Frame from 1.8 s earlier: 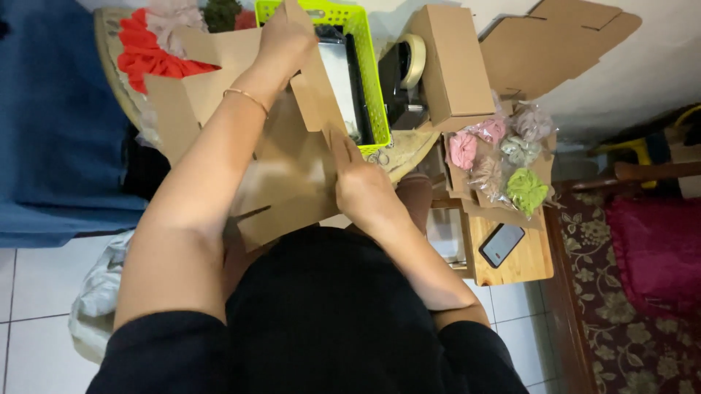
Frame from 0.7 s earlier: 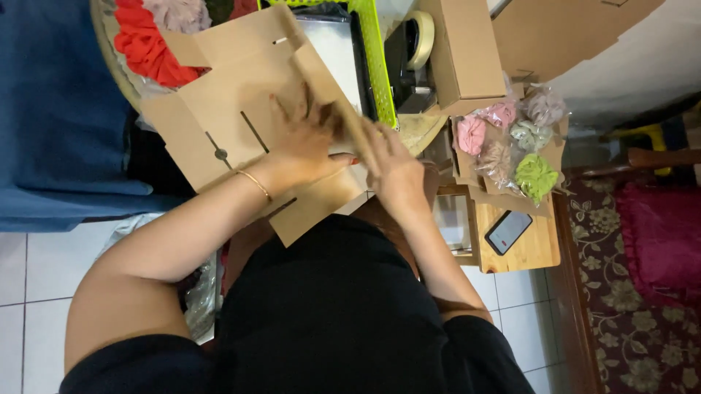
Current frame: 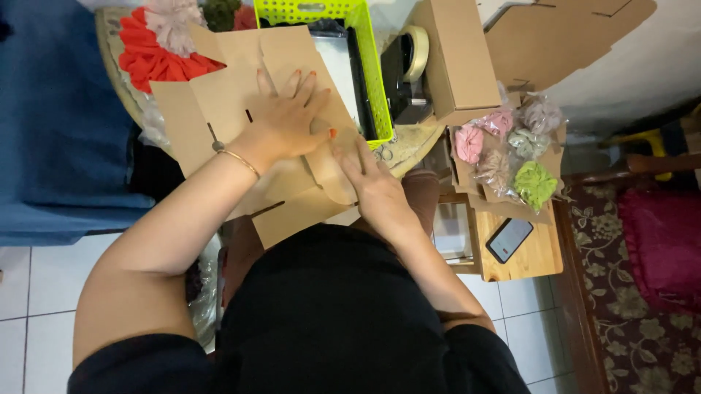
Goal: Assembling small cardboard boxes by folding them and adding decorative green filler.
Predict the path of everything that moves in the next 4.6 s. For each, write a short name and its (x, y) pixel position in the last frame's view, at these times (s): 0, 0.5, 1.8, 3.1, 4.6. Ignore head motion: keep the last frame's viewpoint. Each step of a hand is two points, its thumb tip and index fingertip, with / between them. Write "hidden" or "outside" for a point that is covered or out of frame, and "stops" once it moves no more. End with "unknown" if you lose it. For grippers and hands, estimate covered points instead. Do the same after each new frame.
brown cardboard mailer box: (268, 137) (298, 132) (308, 121) (315, 103) (321, 111)
left hand: (330, 125)/(329, 89) (316, 122)/(318, 61) (187, 185)/(144, 149) (291, 147)/(297, 121) (330, 176)/(324, 137)
right hand: (375, 187)/(337, 147) (392, 159)/(395, 134) (359, 189)/(347, 187) (390, 197)/(396, 191) (414, 170)/(403, 163)

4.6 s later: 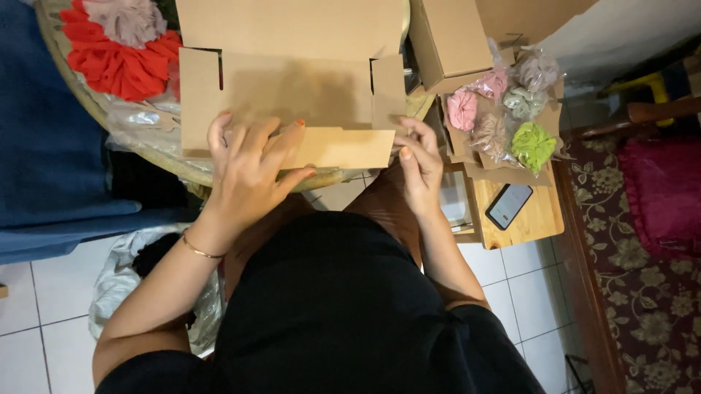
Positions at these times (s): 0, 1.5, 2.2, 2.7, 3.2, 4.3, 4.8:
brown cardboard mailer box: (296, 93) (284, 101) (299, 107) (292, 110) (293, 109) (289, 115) (288, 112)
left hand: (315, 164)/(301, 123) (171, 131)/(144, 79) (246, 194)/(239, 104) (280, 193)/(248, 126) (279, 189)/(240, 123) (277, 188)/(222, 116) (276, 183)/(251, 144)
right hand: (405, 147)/(392, 140) (366, 169)/(361, 159) (370, 163)/(370, 156) (367, 171)/(370, 139) (378, 112)/(379, 68) (362, 122)/(359, 110) (365, 120)/(358, 107)

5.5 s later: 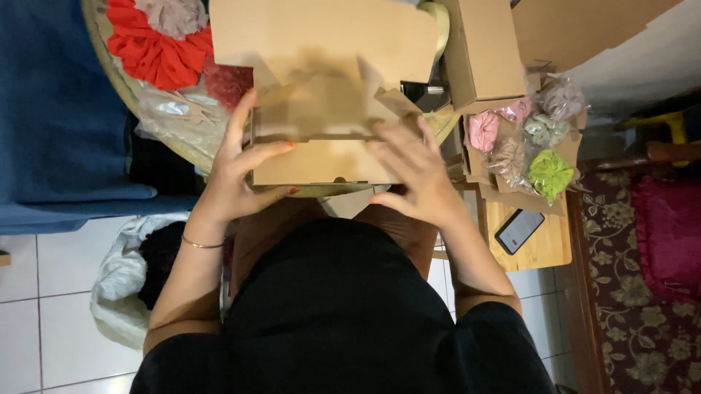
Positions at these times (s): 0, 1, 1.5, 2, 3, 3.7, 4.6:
brown cardboard mailer box: (324, 120) (314, 90) (254, 121) (307, 93) (342, 91) (344, 102) (312, 113)
lime green scrunchie in clear bag: (550, 174) (550, 174) (547, 169) (599, 150) (310, 113) (300, 116) (267, 122)
left hand: (298, 183)/(294, 146) (290, 173)/(266, 119) (185, 160)/(173, 103) (266, 180)/(240, 130) (306, 159)/(295, 109) (297, 184)/(287, 97) (263, 164)/(239, 116)
right hand: (370, 192)/(368, 146) (558, 158)/(561, 150) (542, 164)/(590, 172) (605, 152)/(646, 167) (337, 115)/(324, 84) (304, 107)/(261, 75) (497, 183)/(501, 173)

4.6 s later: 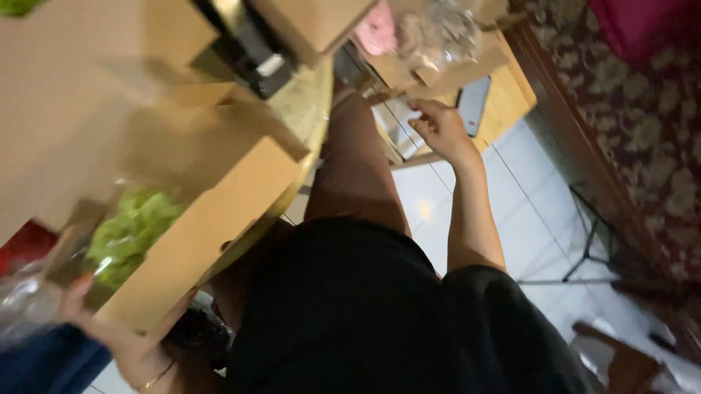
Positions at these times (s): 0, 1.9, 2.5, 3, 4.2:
brown cardboard mailer box: (170, 192) (146, 211) (142, 219) (147, 217) (164, 215)
lime green scrunchie in clear bag: (134, 232) (126, 258) (121, 266) (124, 265) (127, 256)
beige scrunchie in clear bag: (418, 42) (167, 144) (212, 170) (204, 191) (213, 194)
left hand: (164, 288)/(93, 266) (166, 305)/(95, 288) (177, 311)/(84, 289) (175, 313)/(83, 287) (185, 310)/(89, 268)
right hand: (412, 117)/(410, 100) (217, 167)/(112, 93) (244, 171)/(183, 153) (276, 138)/(247, 109) (291, 247)/(222, 140)

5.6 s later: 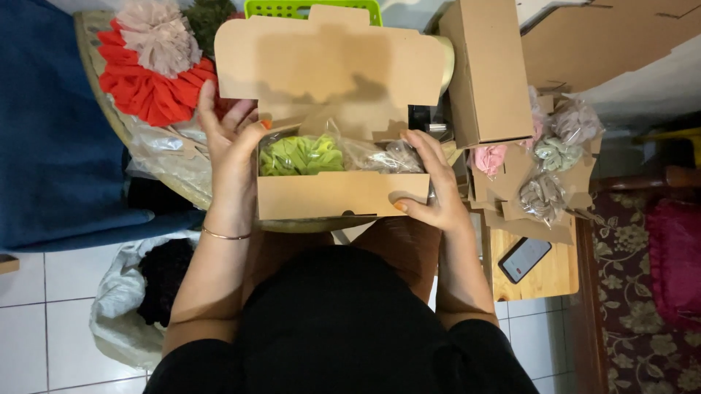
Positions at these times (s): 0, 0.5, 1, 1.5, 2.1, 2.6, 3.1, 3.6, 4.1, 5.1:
brown cardboard mailer box: (340, 148) (337, 155) (335, 156) (337, 162) (344, 176) (347, 186) (340, 165) (345, 149) (345, 143) (341, 143)
lime green scrunchie in clear bag: (301, 156) (302, 164) (302, 164) (302, 165) (305, 165) (306, 179) (302, 142) (299, 143) (297, 133) (292, 130)
beige scrunchie in clear bag: (380, 156) (382, 158) (378, 157) (375, 154) (383, 149) (383, 153) (406, 136) (389, 137) (387, 136) (380, 135)
left hand: (267, 122)/(203, 87) (266, 131)/(193, 79) (285, 131)/(255, 87) (273, 119)/(265, 106) (254, 169)/(265, 128) (307, 265)/(250, 146) (279, 207)/(244, 142) (301, 205)/(258, 124) (255, 159)/(224, 100) (260, 150)/(253, 100)
right hand: (392, 205)/(409, 136) (393, 205)/(409, 135) (388, 203)/(406, 136) (387, 188)/(402, 130) (416, 172)/(408, 130) (418, 162)/(413, 125) (398, 217)/(443, 120) (382, 199)/(430, 115) (382, 197)/(426, 113) (379, 192)/(419, 114)

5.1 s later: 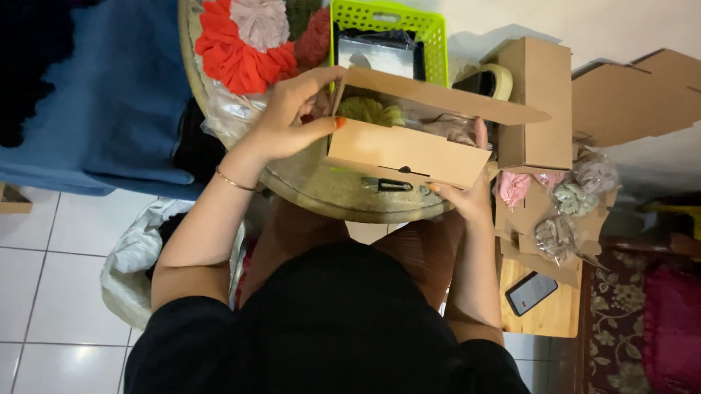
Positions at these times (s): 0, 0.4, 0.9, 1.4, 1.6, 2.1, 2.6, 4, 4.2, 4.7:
brown cardboard mailer box: (411, 131) (409, 141) (414, 140) (416, 138) (419, 139) (425, 133) (421, 132) (421, 139) stops
lime green scrunchie in clear bag: (369, 112) hidden hidden hidden hidden (395, 113) (392, 113) (392, 107) hidden hidden
beige scrunchie in clear bag: (449, 130) hidden hidden hidden hidden (470, 143) (466, 143) (465, 143) hidden hidden
left hand: (340, 122)/(349, 75) (340, 157)/(349, 104) (352, 145)/(351, 101) (354, 141)/(354, 97) (355, 137)/(359, 90) (361, 134)/(362, 76) (354, 133)/(348, 78) (368, 120)/(366, 54) (371, 122)/(379, 74) (377, 138)/(370, 114)
right hand: (432, 185)/(481, 122) (431, 183)/(448, 157) (466, 192)/(487, 152) (508, 160)/(501, 135) (514, 148)/(502, 121) (533, 117)/(510, 127) (523, 129)/(501, 135) (506, 161)/(496, 132) (482, 168)/(489, 143) (473, 182)/(470, 155)

